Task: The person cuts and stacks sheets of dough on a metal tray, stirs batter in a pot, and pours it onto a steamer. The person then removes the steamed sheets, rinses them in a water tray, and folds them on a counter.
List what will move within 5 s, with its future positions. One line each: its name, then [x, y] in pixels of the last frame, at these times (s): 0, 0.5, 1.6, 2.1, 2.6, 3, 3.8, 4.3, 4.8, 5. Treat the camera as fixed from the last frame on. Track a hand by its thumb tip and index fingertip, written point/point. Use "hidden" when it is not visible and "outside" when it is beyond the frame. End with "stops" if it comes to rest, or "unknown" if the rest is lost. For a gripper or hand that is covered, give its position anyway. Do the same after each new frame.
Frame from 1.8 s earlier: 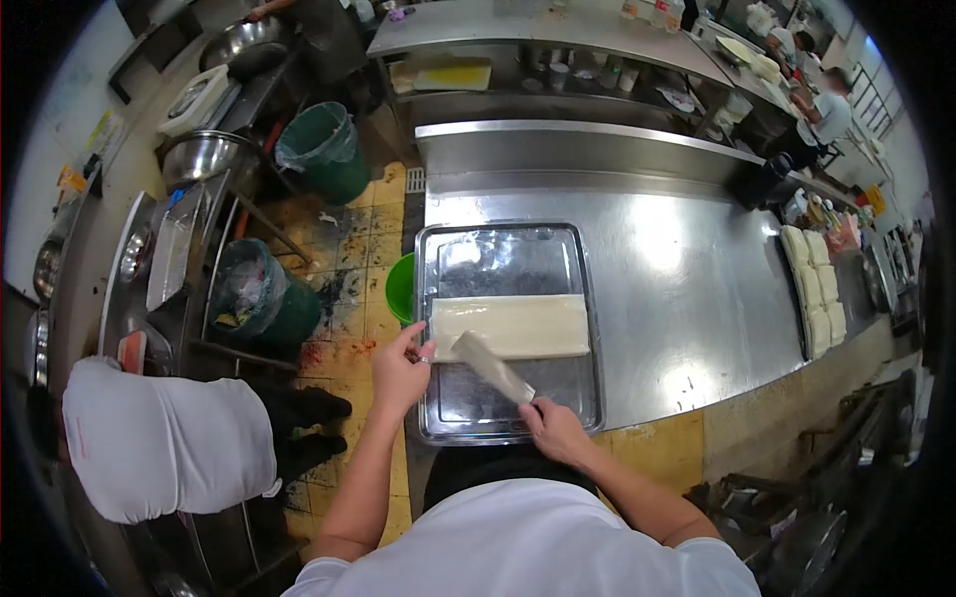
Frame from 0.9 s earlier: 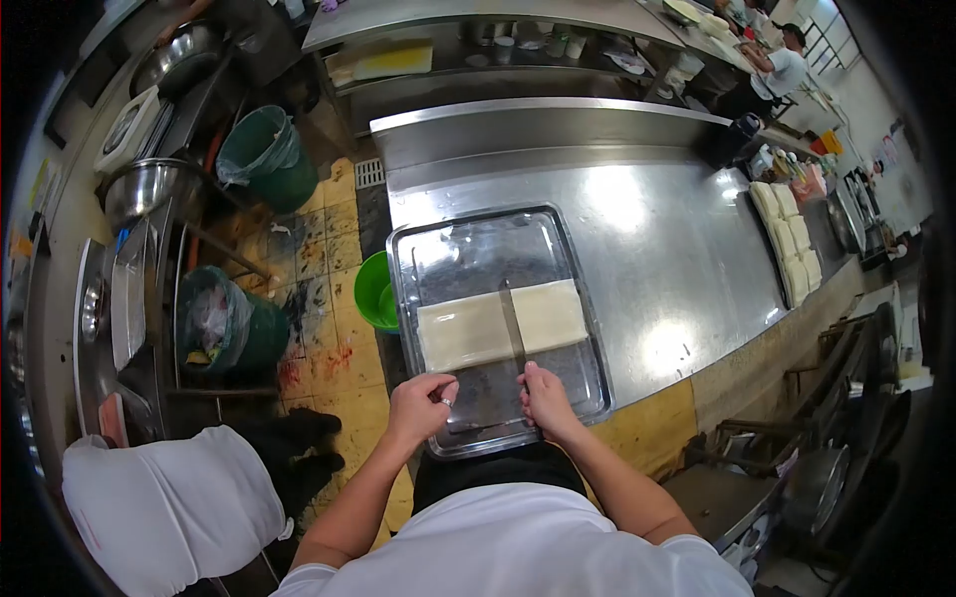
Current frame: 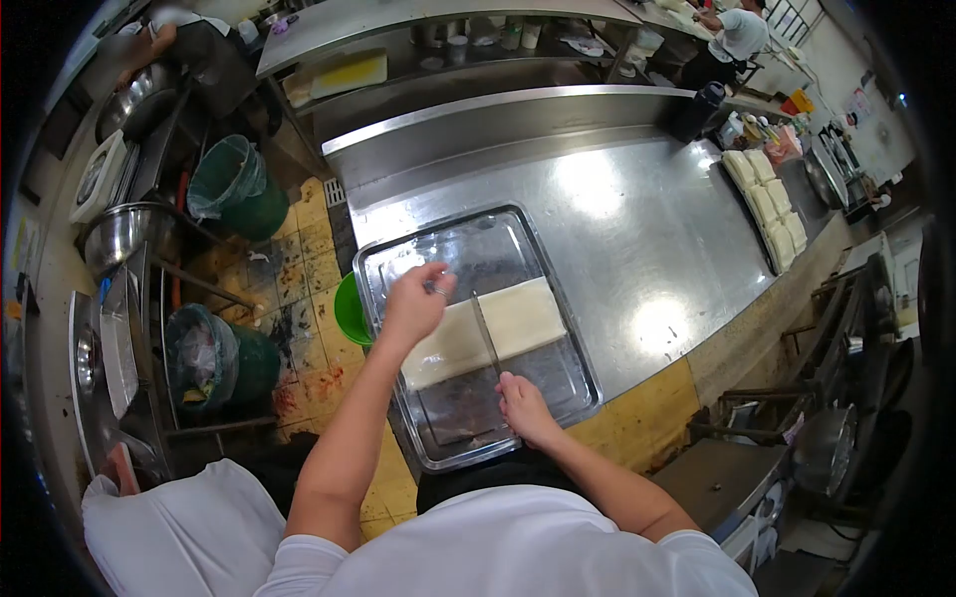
cleaver with black handle: [487, 336] [489, 343] [498, 408] [479, 402] stops
folded white dough sheet: [523, 318] [523, 318] [523, 318] [520, 319] [520, 320] [525, 334] [563, 417] [575, 422] [590, 421] [608, 420]
left hand: [452, 280]/[443, 267] [484, 302]/[478, 289] [459, 384]/[457, 374] [488, 380]/[484, 372] [479, 395]/[476, 387] [459, 395]/[457, 386] [448, 323]/[425, 313] [449, 334]/[430, 325] [437, 348]/[437, 342] [433, 354]/[438, 348]
right hand: [504, 374]/[497, 397] [503, 374]/[500, 395] [534, 403]/[524, 387] [513, 308]/[513, 294] [521, 318]/[512, 316] [539, 332]/[524, 328] [584, 424]/[566, 408] [593, 430]/[577, 414] [603, 430]/[586, 412] [621, 427]/[604, 409]

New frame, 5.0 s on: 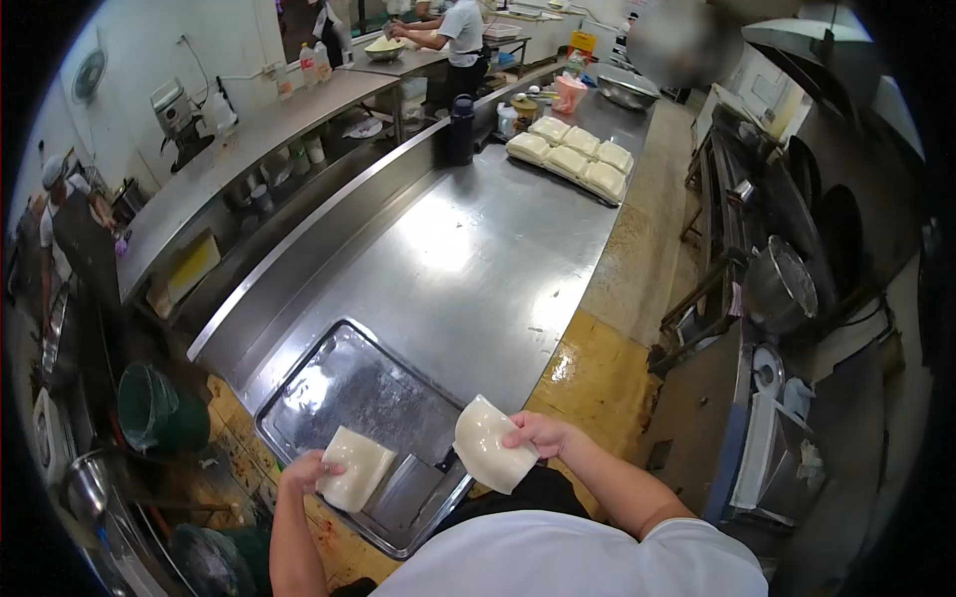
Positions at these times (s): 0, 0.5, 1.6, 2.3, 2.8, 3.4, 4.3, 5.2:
folded white dough sheet: [494, 443] [594, 360] [675, 174] [603, 116] [554, 123] stops
folded white dough sheet: [354, 469] [446, 390] [635, 182] [597, 137] [596, 144] [585, 143] [530, 144] [529, 145]
left hand: [343, 470]/[347, 464] [445, 392]/[439, 383] [638, 178]/[635, 182] [600, 131]/[593, 135] [600, 136]/[592, 141] [589, 136]/[582, 141] [531, 138]/[527, 142] [551, 123]/[548, 130]
right hand: [506, 442]/[487, 436] [604, 360]/[585, 357] [684, 174]/[675, 175] [608, 112]/[598, 115] [559, 119]/[551, 120] [577, 125]/[573, 129] [534, 132]/[529, 136] [559, 119]/[560, 121]

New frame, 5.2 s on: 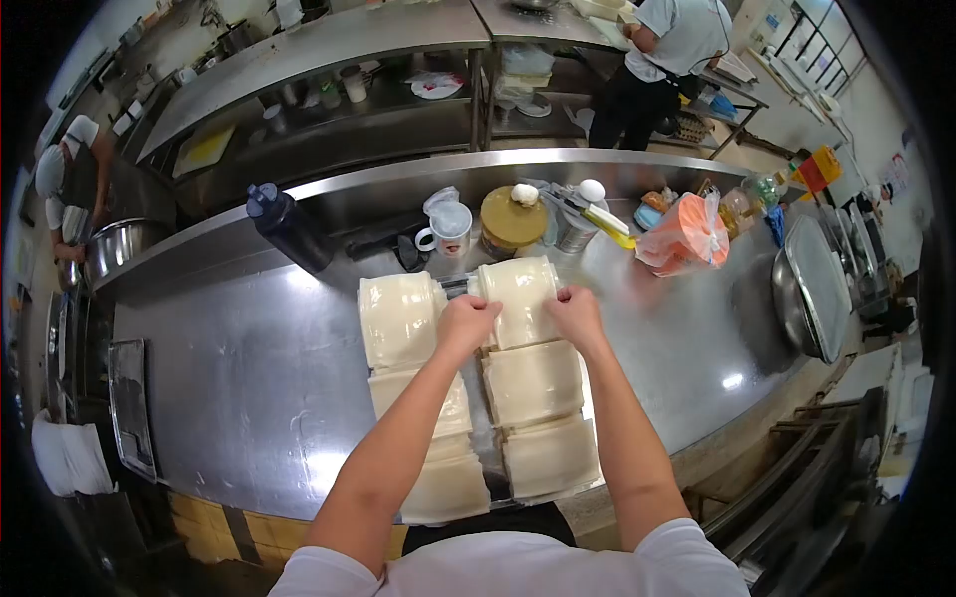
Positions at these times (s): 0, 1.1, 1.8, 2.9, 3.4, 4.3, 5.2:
left hand: [499, 307]/[487, 312] [497, 303]/[481, 308] [509, 301]/[501, 315] [438, 362]/[425, 352] [356, 434]/[347, 425] [364, 592]/[359, 585] outside
right hand: [549, 302]/[556, 304] [546, 295]/[555, 292] [544, 290]/[547, 289] [509, 339]/[513, 315] [440, 386]/[437, 367] outside outside

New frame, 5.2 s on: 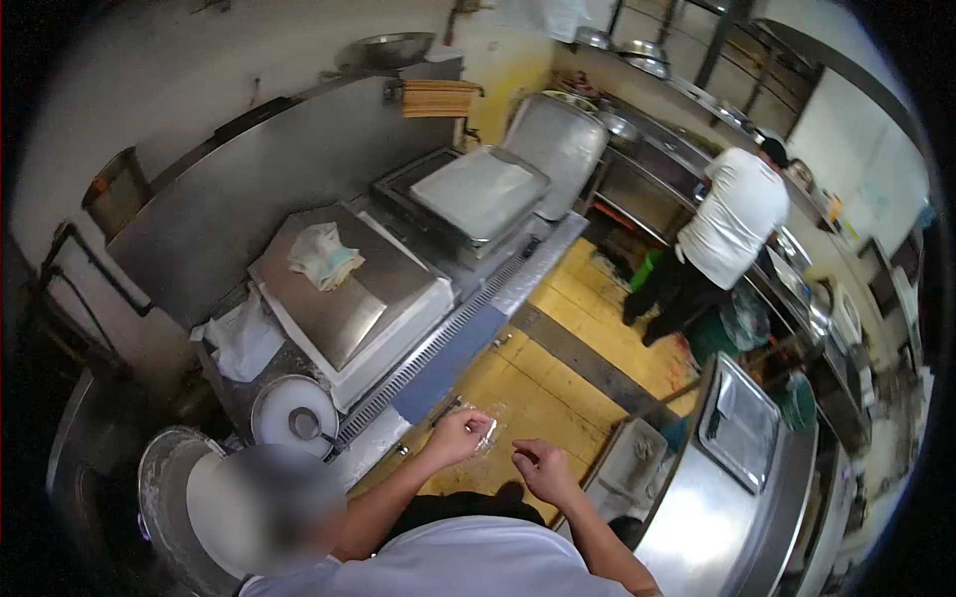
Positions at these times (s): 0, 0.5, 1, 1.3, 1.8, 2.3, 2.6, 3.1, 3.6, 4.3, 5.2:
long metal ladle with wooden handle: hidden hidden hidden hidden hidden hidden [250, 591] [250, 591] [250, 591] [207, 537] [214, 519]
left hand: [483, 430]/[487, 422] [550, 348]/[545, 349] [523, 253]/[516, 249] [484, 218]/[484, 217] [494, 220]/[488, 224] [515, 264]/[493, 250] [520, 286]/[496, 278] [493, 441]/[466, 454] [488, 543]/[475, 563] [317, 594]/outside [267, 584]/[262, 587]
right hand: [516, 457]/[517, 445] [572, 342]/[567, 334] [567, 268]/[562, 264] [567, 247]/[563, 245] [521, 205]/[516, 207] [493, 223]/[490, 227] [488, 228]/[486, 229] [525, 444]/[499, 457] [367, 586]/outside [165, 515]/[153, 510] [258, 500]/[243, 493]

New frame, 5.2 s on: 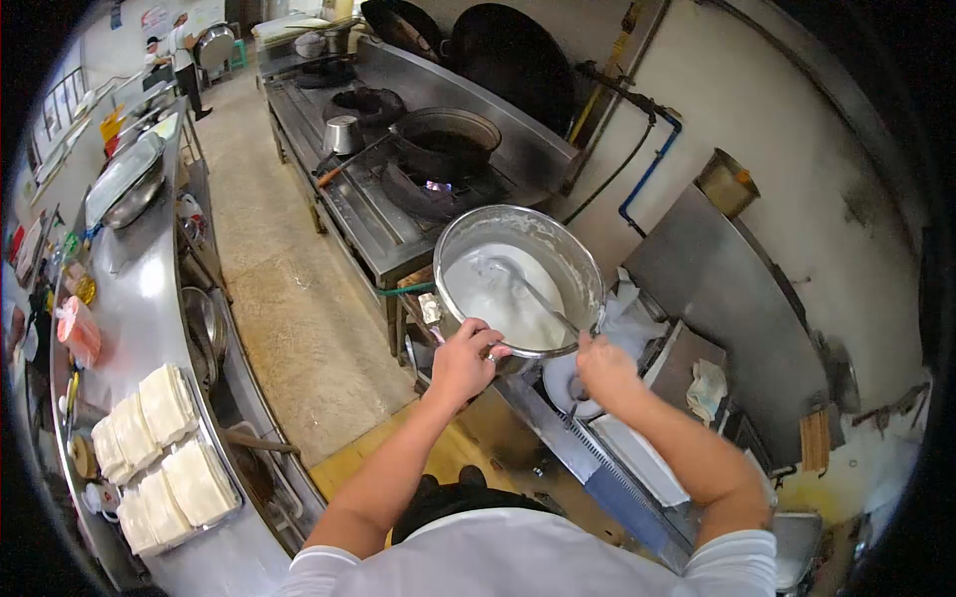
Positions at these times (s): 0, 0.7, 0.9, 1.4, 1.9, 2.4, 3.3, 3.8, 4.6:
long metal ladle with wooden handle: [541, 301] [533, 307] [561, 317] [543, 311] [556, 340] [581, 328] [556, 342] [541, 320] [554, 302]
right hand: [591, 363]/[592, 348] [563, 370]/[566, 357] [606, 361]/[608, 358] [578, 365]/[580, 357] [603, 356]/[615, 353] [624, 349]/[623, 349] [602, 353]/[614, 356] [592, 370]/[589, 382] [592, 386]/[597, 379]

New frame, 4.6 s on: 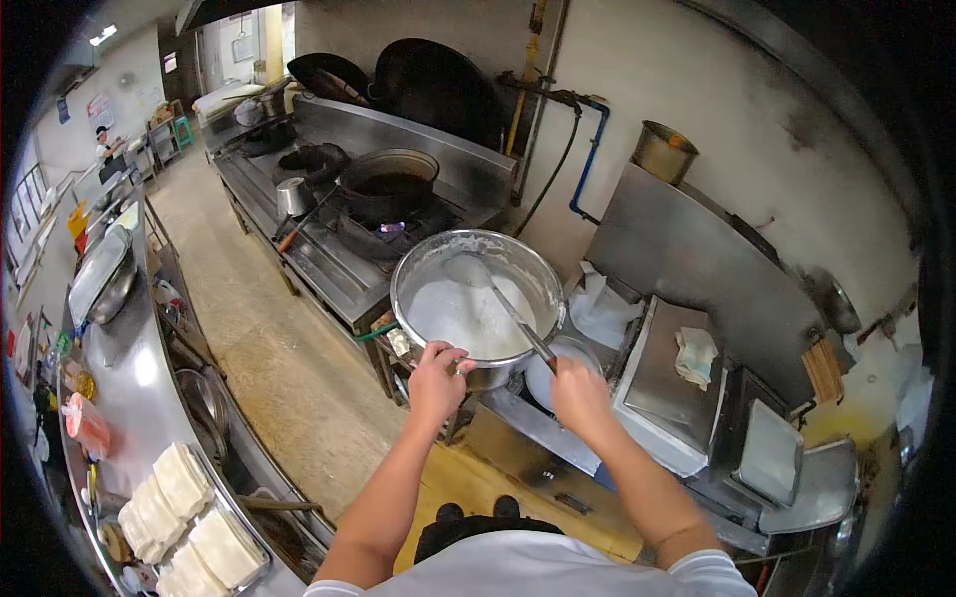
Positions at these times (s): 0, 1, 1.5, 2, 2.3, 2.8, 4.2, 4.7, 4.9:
long metal ladle with wooden handle: [511, 310] [528, 325] [528, 325] [528, 325] [528, 325] [528, 325] hidden hidden hidden
steel steamer lid: [677, 373] [677, 373] [677, 373] [684, 368] [692, 364] [763, 312] outside outside outside
white and blue cloth: [695, 357] [695, 357] [695, 357] [697, 354] [704, 351] [779, 312] outside outside outside
left hand: [471, 364]/[463, 358] [504, 393]/[493, 369] [658, 429]/[660, 418] [653, 441]/[651, 430] [639, 448]/[636, 437] [622, 466]/[622, 452] outside outside outside
right hand: [559, 380]/[563, 372] [586, 408]/[592, 370] [704, 403]/[704, 396] [703, 346]/[714, 343] [711, 347]/[720, 340] [783, 315]/[793, 304] outside outside outside

